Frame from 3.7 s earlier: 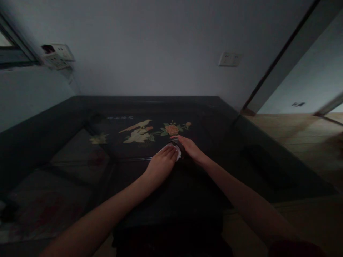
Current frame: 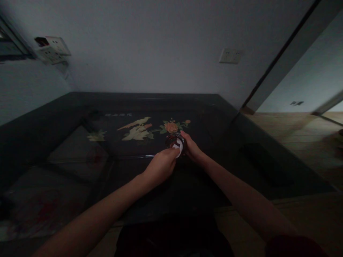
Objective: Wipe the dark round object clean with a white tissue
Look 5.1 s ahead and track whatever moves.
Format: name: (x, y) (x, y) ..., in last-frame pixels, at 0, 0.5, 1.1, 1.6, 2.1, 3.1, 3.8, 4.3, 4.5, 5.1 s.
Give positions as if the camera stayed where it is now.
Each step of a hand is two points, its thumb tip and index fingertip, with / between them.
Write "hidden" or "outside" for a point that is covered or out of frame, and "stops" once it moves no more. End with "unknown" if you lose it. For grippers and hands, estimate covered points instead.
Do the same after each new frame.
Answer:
white tissue: (177, 148) (168, 147) (176, 151) (175, 148) (174, 149) (172, 149) (177, 151) (172, 149) (171, 148) (174, 153)
left hand: (173, 158)/(180, 158) (171, 155)/(175, 148) (180, 155)/(183, 150) (173, 158)/(179, 156) (173, 158)/(177, 151) (173, 157)/(177, 147) (180, 149)/(185, 149) (171, 156)/(176, 149) (171, 157)/(175, 147) (178, 152)/(181, 152)

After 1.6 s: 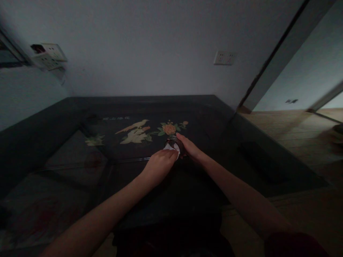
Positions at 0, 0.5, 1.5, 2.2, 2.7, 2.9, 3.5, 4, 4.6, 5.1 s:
left hand: (171, 160)/(177, 157) (171, 159)/(175, 152) (171, 159)/(175, 148) (178, 151)/(182, 150) (169, 158)/(174, 150) (169, 158)/(173, 148) (175, 153)/(179, 154) (171, 159)/(176, 157) (174, 162)/(178, 162) (173, 161)/(179, 158)

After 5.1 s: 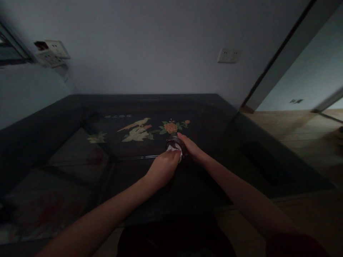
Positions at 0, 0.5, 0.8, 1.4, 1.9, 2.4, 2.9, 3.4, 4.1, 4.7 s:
dark round glass dish: (175, 148) (177, 145) (176, 147) (175, 148) (176, 148) (179, 141) (177, 142) (176, 145) stops
left hand: (175, 160)/(180, 157) (171, 156)/(177, 145) (174, 160)/(179, 155) (170, 160)/(176, 151) (173, 161)/(176, 151) (176, 144)/(180, 145) (174, 157)/(182, 150) (184, 164)/(181, 149) (178, 158)/(174, 160) (176, 154)/(180, 145)
right hand: (177, 133)/(174, 146) (179, 132)/(176, 145) (177, 132)/(175, 147) (175, 134)/(176, 149) (176, 135)/(177, 150) (183, 128)/(178, 140) (182, 131)/(175, 139) (181, 132)/(174, 141) (178, 134)/(169, 143) (180, 134)/(169, 139)

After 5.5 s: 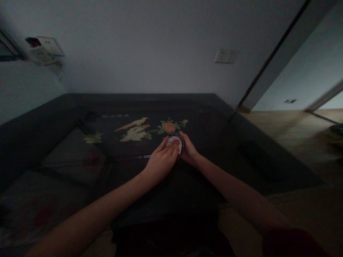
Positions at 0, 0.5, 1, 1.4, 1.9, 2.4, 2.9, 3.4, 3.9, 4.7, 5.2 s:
left hand: (175, 154)/(180, 149) (175, 155)/(180, 150) (172, 159)/(176, 149) (182, 157)/(182, 148) (181, 155)/(181, 146) (175, 154)/(173, 157) (176, 152)/(179, 146) (178, 154)/(176, 154) (181, 154)/(180, 150) (180, 154)/(181, 147) (179, 158)/(179, 157)
right hand: (179, 133)/(167, 137) (180, 131)/(168, 138) (173, 136)/(170, 147) (178, 134)/(174, 142) (178, 134)/(173, 139) (177, 134)/(170, 143) (178, 133)/(173, 141) (179, 133)/(172, 141) (180, 133)/(171, 138) (180, 134)/(172, 138) (179, 133)/(175, 145)

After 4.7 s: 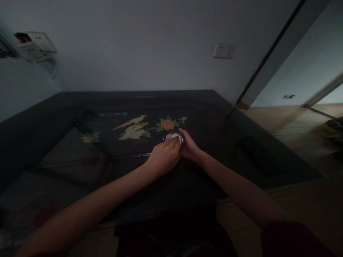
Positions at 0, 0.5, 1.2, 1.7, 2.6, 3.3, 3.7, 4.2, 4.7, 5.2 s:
white tissue: (175, 138) (178, 143) (178, 141) (175, 146) (176, 141) (177, 139) (176, 138) (176, 141) (175, 139) (176, 144)
left hand: (179, 152)/(180, 144) (178, 156)/(178, 154) (178, 153)/(181, 151) (177, 157)/(174, 156) (178, 151)/(178, 149) (182, 154)/(181, 143) (180, 154)/(179, 141) (176, 152)/(180, 147) (177, 150)/(179, 145) (175, 154)/(176, 153)
right hand: (179, 131)/(171, 135) (178, 130)/(174, 142) (178, 129)/(175, 140) (176, 131)/(174, 143) (180, 128)/(172, 138) (179, 128)/(173, 138) (178, 129)/(170, 137) (179, 128)/(170, 138) (179, 128)/(173, 138) (177, 130)/(169, 141)

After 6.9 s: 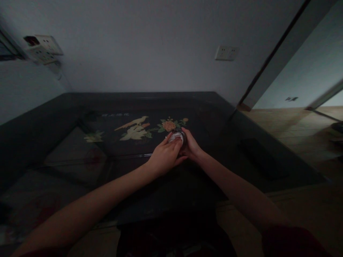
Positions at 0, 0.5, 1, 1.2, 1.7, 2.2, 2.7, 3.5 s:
dark round glass dish: (177, 140) (174, 140) (176, 141) (176, 141) (177, 141) (177, 142) (178, 141) (177, 131)
white tissue: (176, 138) (175, 139) (178, 144) (176, 144) (175, 143) (175, 140) (175, 142) (165, 146)
left hand: (186, 157)/(182, 145) (180, 152)/(176, 145) (181, 152)/(179, 149) (181, 148)/(181, 149) (175, 154)/(179, 152) (173, 150)/(176, 142) (178, 142)/(183, 146) (160, 143)/(166, 142)
right hand: (182, 129)/(175, 136) (179, 129)/(172, 135) (182, 128)/(175, 134) (182, 129)/(176, 137) (182, 129)/(177, 139) (181, 129)/(177, 143) (182, 129)/(178, 142) (189, 124)/(177, 124)

